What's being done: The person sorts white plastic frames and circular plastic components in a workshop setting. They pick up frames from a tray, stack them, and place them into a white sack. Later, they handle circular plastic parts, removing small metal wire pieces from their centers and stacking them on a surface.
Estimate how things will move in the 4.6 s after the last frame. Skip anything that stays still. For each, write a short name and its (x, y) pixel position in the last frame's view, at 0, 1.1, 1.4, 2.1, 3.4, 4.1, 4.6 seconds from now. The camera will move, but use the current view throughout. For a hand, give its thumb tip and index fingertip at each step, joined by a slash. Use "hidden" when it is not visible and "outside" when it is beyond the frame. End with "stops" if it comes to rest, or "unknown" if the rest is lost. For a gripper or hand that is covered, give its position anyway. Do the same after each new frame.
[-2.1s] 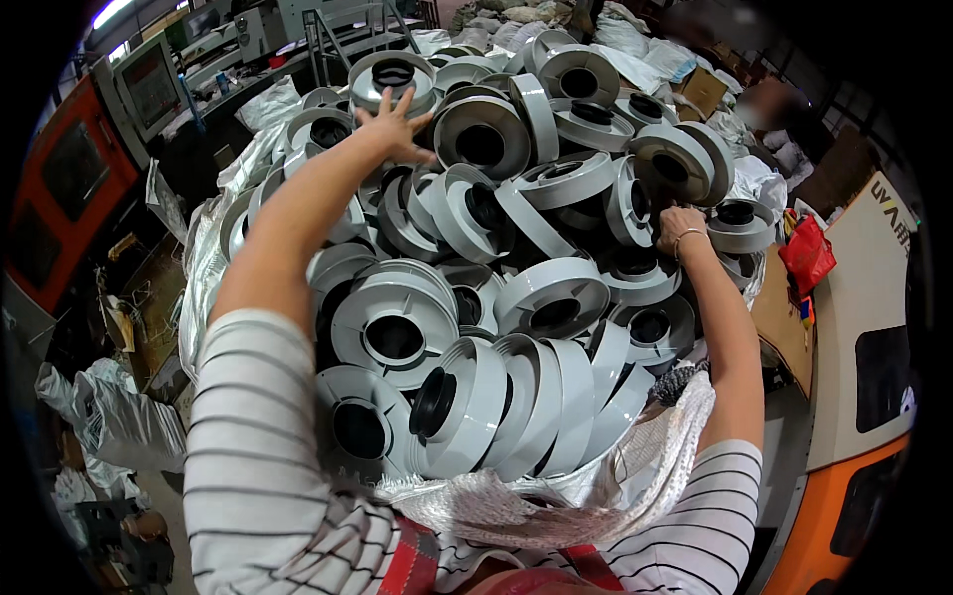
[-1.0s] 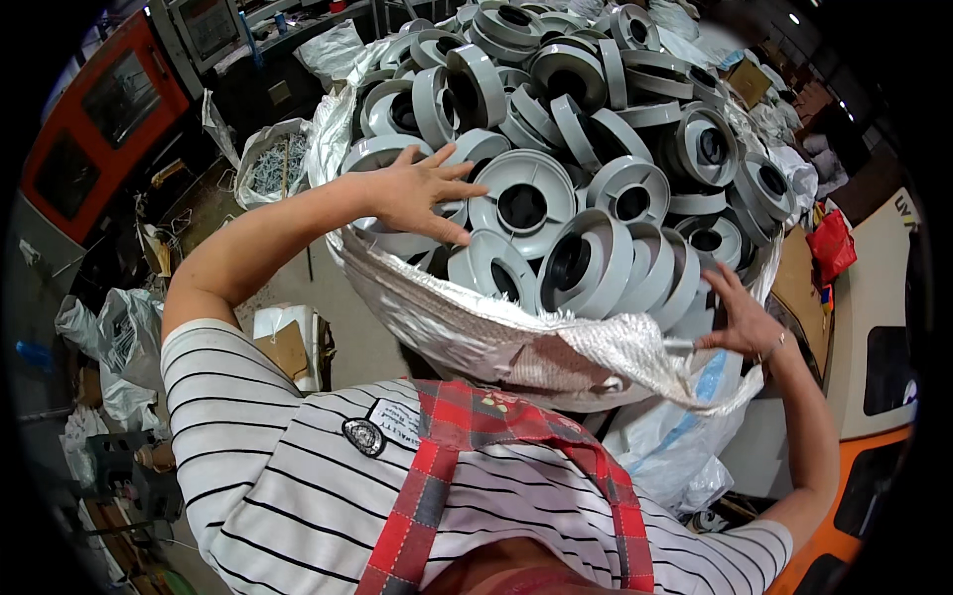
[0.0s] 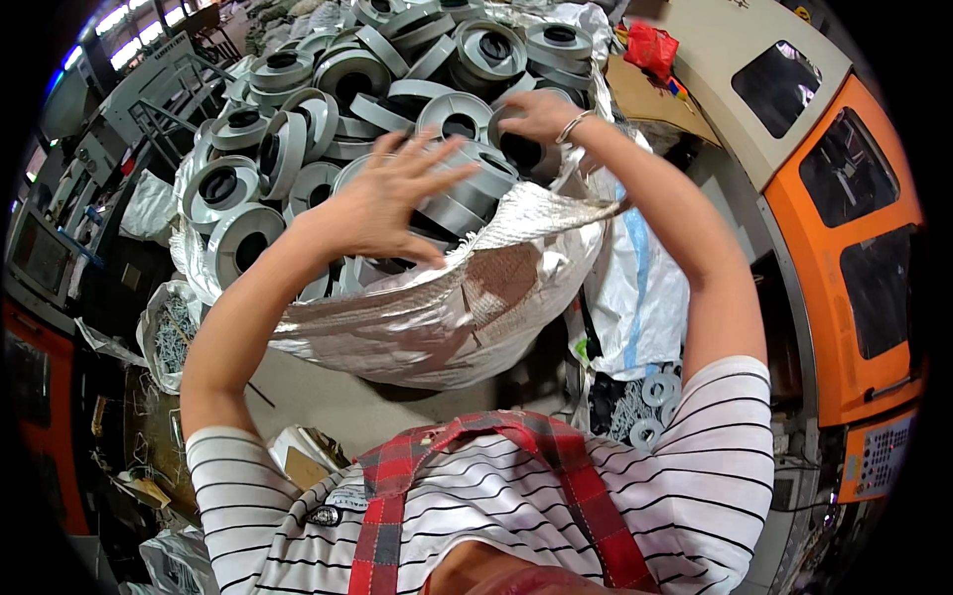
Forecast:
large white woven sack: (447, 305) (496, 282) (492, 270) (484, 282) (468, 276) (465, 285) (504, 334)
nested stack of grey capped discs: (439, 193) (337, 183) (305, 181) (279, 165) hidden hidden hidden
left hand: (435, 266)/(462, 164) (367, 228)/(360, 163) (304, 206)/(301, 160) (270, 203)/(259, 164) (432, 309)/(403, 296) (435, 323)/(405, 325) (525, 333)/(496, 328)
right hand: (505, 129)/(508, 106) (584, 93)/(590, 90) (607, 81)/(612, 73) (531, 63)/(524, 55) (706, 309)/(705, 303) (644, 485)/(648, 488) (683, 428)/(682, 426)

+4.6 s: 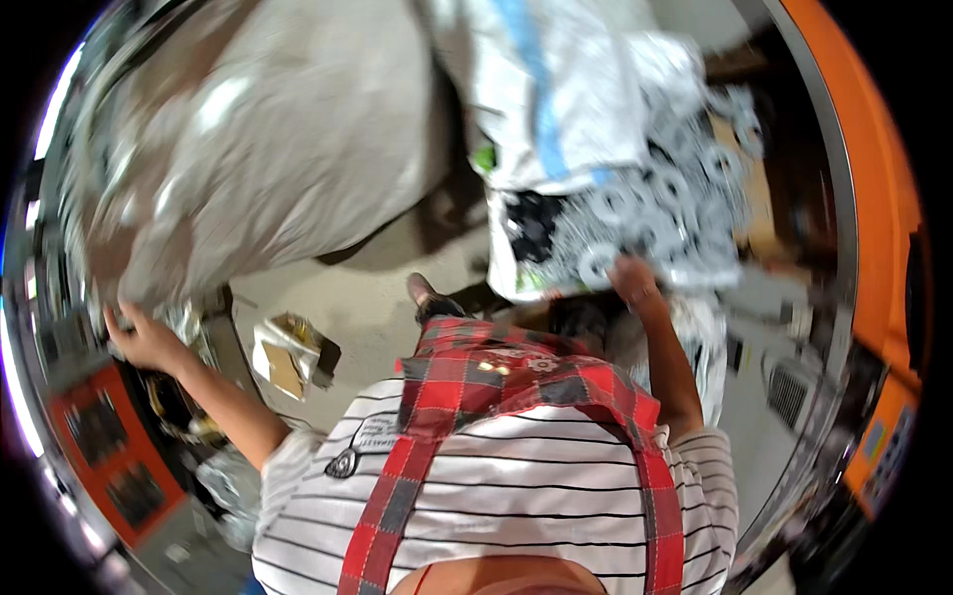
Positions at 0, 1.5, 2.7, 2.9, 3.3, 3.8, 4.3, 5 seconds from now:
grey plastic ring: hidden (560, 212) (572, 226) (569, 229) (570, 226) (562, 243) (542, 263) (542, 263)
grey plastic ring: hidden (614, 204) (614, 204) (614, 204) (614, 204) (614, 204) (607, 203) (567, 208)
black threaded cap: hidden hidden (583, 229) (580, 235) (581, 227) (562, 245) (545, 263) (545, 263)
left hand: (135, 287)/(123, 293) (543, 215)/(548, 218) (570, 223)/(574, 226) (569, 223)/(574, 228) (569, 227)/(571, 230) (566, 262)/(565, 241) (551, 211)/(544, 201) (548, 206)/(554, 205)
right hand: (608, 278)/(610, 273) (597, 237)/(593, 236) (574, 246)/(584, 222) (573, 251)/(578, 227) (575, 230)/(575, 239) (595, 216)/(600, 221) (592, 199)/(602, 194) (598, 207)/(591, 203)

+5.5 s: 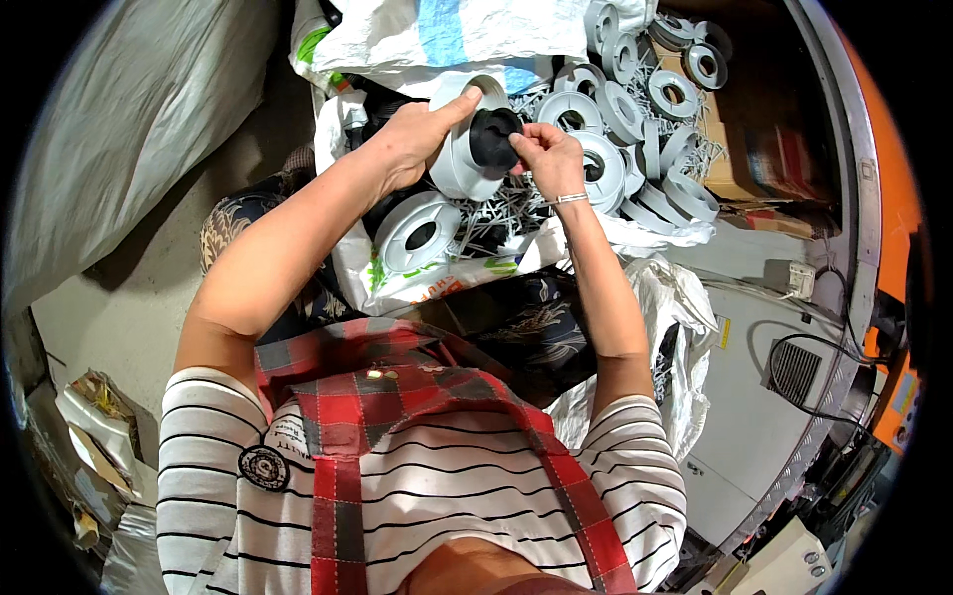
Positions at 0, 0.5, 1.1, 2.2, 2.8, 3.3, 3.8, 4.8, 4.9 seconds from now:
grey plastic ring: (468, 137) (474, 164) (478, 162) (414, 239) (414, 239) (414, 239) (414, 239) hidden hidden
grey plastic ring: (596, 171) (596, 171) (596, 171) (493, 121) (430, 102) (480, 148) (473, 120) (429, 247) (429, 247)
grey plastic ring: hidden hidden hidden (593, 176) (593, 176) (593, 176) (593, 176) (404, 81) (398, 78)
black threaded cap: (496, 138) (493, 171) (492, 171) (416, 241) (416, 241) (416, 241) (416, 241) hidden hidden
black threaded cap: hidden hidden hidden hidden (495, 95) (502, 155) (494, 124) (434, 249) (434, 249)
left hand: (476, 94)/(478, 120) (489, 121)/(484, 148) (497, 133)/(495, 149) (449, 86)/(439, 87) (447, 85)/(444, 88) (489, 126)/(494, 130) (487, 143)/(484, 115) (425, 66)/(412, 76) (426, 65)/(411, 73)
right hand: (511, 138)/(513, 136) (496, 202)/(497, 140) (502, 197)/(497, 148) (565, 89)/(507, 96) (482, 125)/(499, 119) (495, 179)/(509, 122) (510, 149)/(509, 156) (417, 158)/(424, 149) (440, 137)/(442, 136)

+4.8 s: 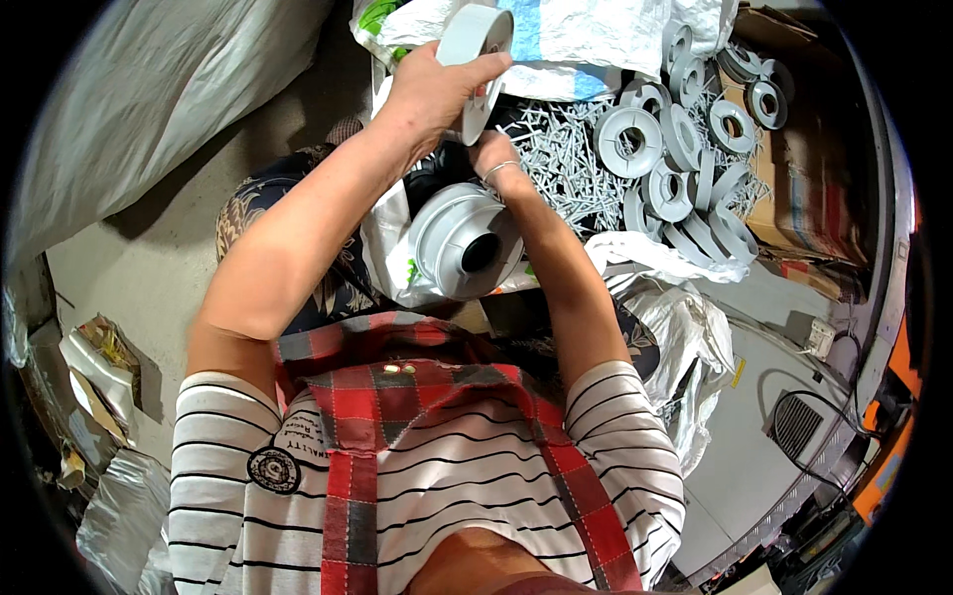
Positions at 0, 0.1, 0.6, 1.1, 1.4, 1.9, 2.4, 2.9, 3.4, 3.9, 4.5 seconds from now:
grey plastic ring: (476, 71) (470, 67) (554, 117) (584, 101) (547, 142) (562, 144) (546, 166) (457, 107) (435, 106) stops
grey plastic ring: (627, 141) (627, 141) (627, 141) (627, 141) (627, 141) (627, 141) (627, 141) (628, 141) (572, 146) (530, 74) (577, 170)
black threaded cap: hidden (486, 142) (528, 178) (643, 140) (594, 126) (581, 151) (559, 178) hidden hidden hidden hidden
black threaded cap: hidden hidden hidden hidden hidden hidden hidden hidden hidden (560, 212) (584, 173)
left hand: (506, 62)/(488, 69) (506, 60)/(486, 64) (555, 111)/(559, 126) (534, 99)/(529, 92) (582, 131)/(572, 137) (587, 125)/(573, 127) (573, 133)/(554, 154) (483, 164)/(470, 118) (555, 111)/(554, 115) (560, 91)/(535, 76) (584, 137)/(573, 148)
right hand: (469, 146)/(476, 138) (496, 129)/(497, 128) (546, 150)/(555, 130) (630, 129)/(609, 114) (613, 124)/(580, 128) (561, 172)/(598, 121) (554, 200)/(568, 141) (596, 165)/(617, 146) (592, 172)/(584, 171) (579, 204)/(587, 194) (571, 197)/(597, 144)

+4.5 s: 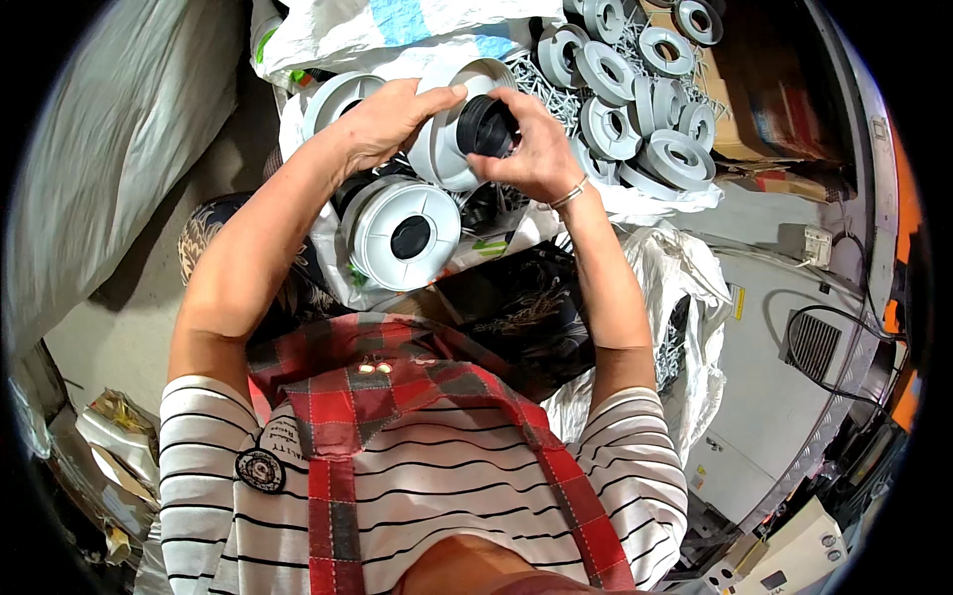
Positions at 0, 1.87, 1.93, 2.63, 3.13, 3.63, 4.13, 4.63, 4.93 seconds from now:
grey plastic ring: (459, 123) (361, 123) (361, 123) (361, 123) (361, 123) hidden hidden hidden hidden
grey plastic ring: (606, 71) (376, 43) (378, 40) (455, 119) (449, 98) (383, 120) (377, 113) stops
grey plastic ring: hidden (595, 86) (595, 86) (595, 86) (595, 86) (597, 93) (457, 87) (429, 60) (484, 92)
black threaded cap: hidden (413, 84) (420, 83) (468, 119) (461, 97) (393, 109) (388, 112) stops
black threaded cap: hidden hidden hidden hidden hidden hidden hidden (558, 72) (512, 100)
left hand: (465, 90)/(466, 106) (412, 54)/(393, 58) (409, 52)/(392, 58) (460, 81)/(469, 95) (464, 90)/(461, 94) (415, 139)/(386, 118) (443, 88)/(447, 86) (452, 69)/(435, 68) (488, 88)/(490, 94)
right hand: (480, 156)/(492, 95) (458, 113)/(442, 103) (468, 109)/(455, 99) (470, 150)/(497, 79) (477, 114)/(475, 172) (583, 124)/(597, 102) (510, 66)/(534, 45) (544, 81)/(570, 66) (504, 126)/(520, 69)

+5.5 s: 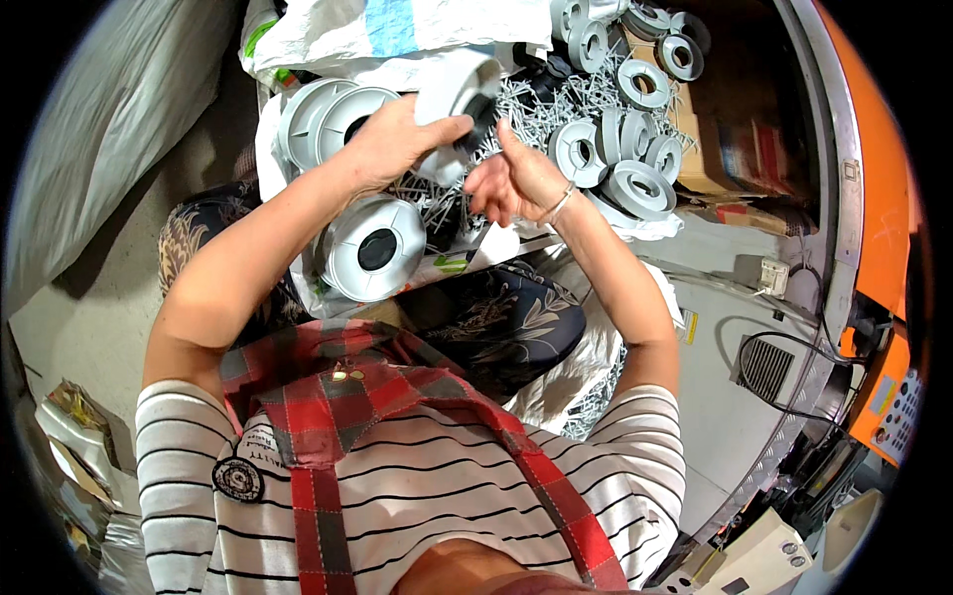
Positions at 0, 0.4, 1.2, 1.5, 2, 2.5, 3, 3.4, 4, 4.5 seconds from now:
grey plastic ring: (454, 113) (375, 125) (381, 133) stops
grey plastic ring: (578, 152) (579, 156) (419, 98) (421, 98) (466, 130) (457, 140) (455, 143) (463, 133) (358, 84) (364, 69)
grey plastic ring: hidden hidden hidden hidden hidden hidden (561, 174) (561, 174) (547, 164) (478, 91)
black threaded cap: (475, 122) (380, 131) hidden hidden hidden hidden hidden hidden (419, 145) (419, 145)
black threaded cap: hidden hidden (493, 117) (493, 119) (495, 138) (482, 143) (480, 148) (488, 134) (360, 78) (368, 63)
left hand: (465, 126)/(459, 120) (393, 171)/(381, 133) (414, 79)/(406, 94) (427, 80)/(425, 94) (459, 106)/(470, 113) (460, 116)/(469, 122) (461, 143)/(467, 134) (466, 145)/(467, 138) (388, 138)/(383, 84) (431, 90)/(425, 87)
right hand: (488, 136)/(474, 175) (544, 174)/(582, 160) (486, 121)/(495, 112) (491, 130)/(502, 126) (527, 143)/(515, 134) (471, 175)/(499, 112) (481, 182)/(488, 117) (466, 152)/(493, 125) (522, 172)/(553, 159) (542, 58)/(508, 68)

